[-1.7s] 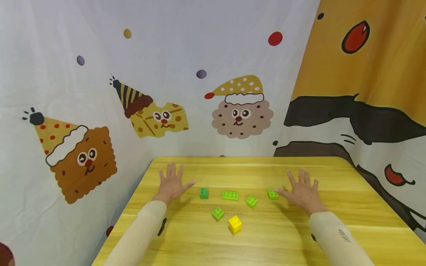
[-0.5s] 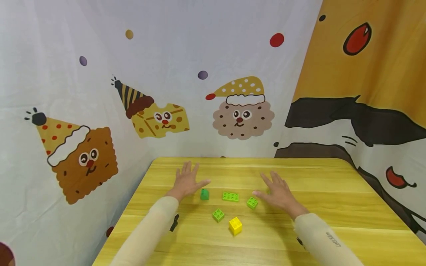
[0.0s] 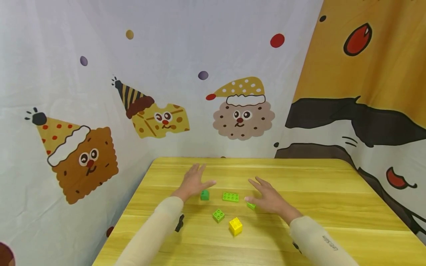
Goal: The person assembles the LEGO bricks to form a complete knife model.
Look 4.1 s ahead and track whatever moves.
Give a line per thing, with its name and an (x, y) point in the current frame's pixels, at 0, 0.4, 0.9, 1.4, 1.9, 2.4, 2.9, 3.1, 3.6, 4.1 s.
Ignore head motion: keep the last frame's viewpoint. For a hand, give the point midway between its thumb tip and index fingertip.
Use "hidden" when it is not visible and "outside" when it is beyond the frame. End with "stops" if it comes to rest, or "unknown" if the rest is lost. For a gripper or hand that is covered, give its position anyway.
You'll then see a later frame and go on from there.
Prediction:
yellow square brick: (236, 226) (236, 226) (236, 226) (236, 226) (235, 226) (237, 222) (242, 215) (245, 213) (248, 208) (248, 208)
left hand: (211, 173) (215, 174) (220, 177) (226, 180) (228, 183) (229, 185) (230, 190) (230, 191) (231, 194) (230, 199)
right hand: (249, 189) (243, 197) (239, 209) (238, 220) (236, 225) (238, 222) (244, 216) (246, 214) (250, 209) (250, 209)

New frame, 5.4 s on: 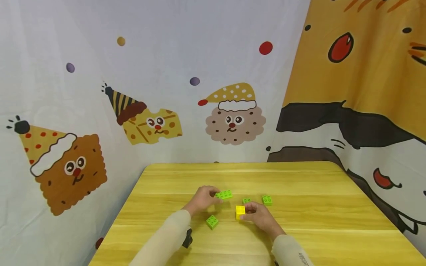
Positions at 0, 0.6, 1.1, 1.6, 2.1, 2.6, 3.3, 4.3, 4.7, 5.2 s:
long lime green plate: (224, 194) (227, 198) (236, 204) (240, 208) (242, 208) (239, 207) stops
left hand: (223, 197) (227, 201) (235, 206) (240, 210) (240, 210) (237, 210) (237, 210) (234, 208) (234, 208) (230, 203)

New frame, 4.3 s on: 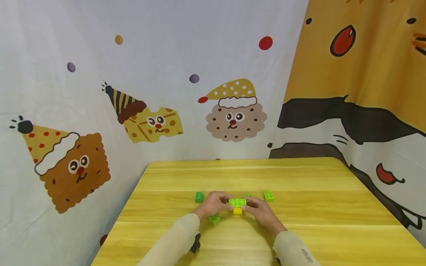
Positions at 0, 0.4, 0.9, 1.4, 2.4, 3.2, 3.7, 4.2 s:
lime green square brick: (214, 219) (214, 219) (214, 219) (214, 219) (214, 219) (215, 219) (214, 216) (215, 209)
left hand: (235, 205) (235, 205) (231, 200) (222, 197) (212, 214) (215, 219) (214, 217) (215, 210)

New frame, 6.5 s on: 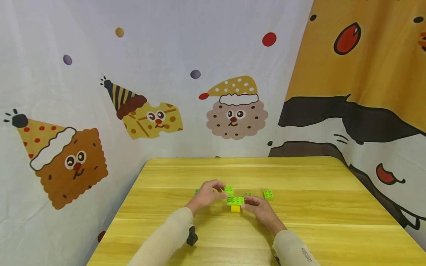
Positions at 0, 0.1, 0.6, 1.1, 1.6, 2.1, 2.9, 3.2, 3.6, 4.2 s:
lime green square brick: (229, 190) (230, 191) (234, 194) (235, 196) stops
left hand: (229, 192) (229, 192) (234, 196) (236, 199) (236, 198) (237, 199) (238, 199) (237, 199) (235, 197) (230, 202)

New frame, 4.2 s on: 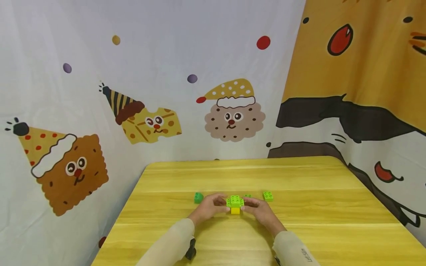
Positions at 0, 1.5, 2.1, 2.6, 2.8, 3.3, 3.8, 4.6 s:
lime green square brick: (268, 196) (268, 196) (268, 196) (267, 196) (267, 196) (268, 195) (265, 195) (250, 190)
right hand: (243, 204) (268, 187) (272, 193) (270, 195) (270, 196) (270, 196) (268, 195) (253, 189)

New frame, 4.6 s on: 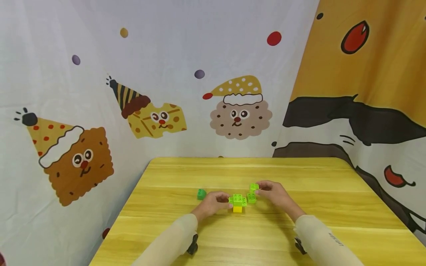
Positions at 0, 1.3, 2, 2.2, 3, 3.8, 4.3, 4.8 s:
lime green square brick: (254, 188) (239, 191) (238, 194) stops
right hand: (257, 188) (240, 193) stops

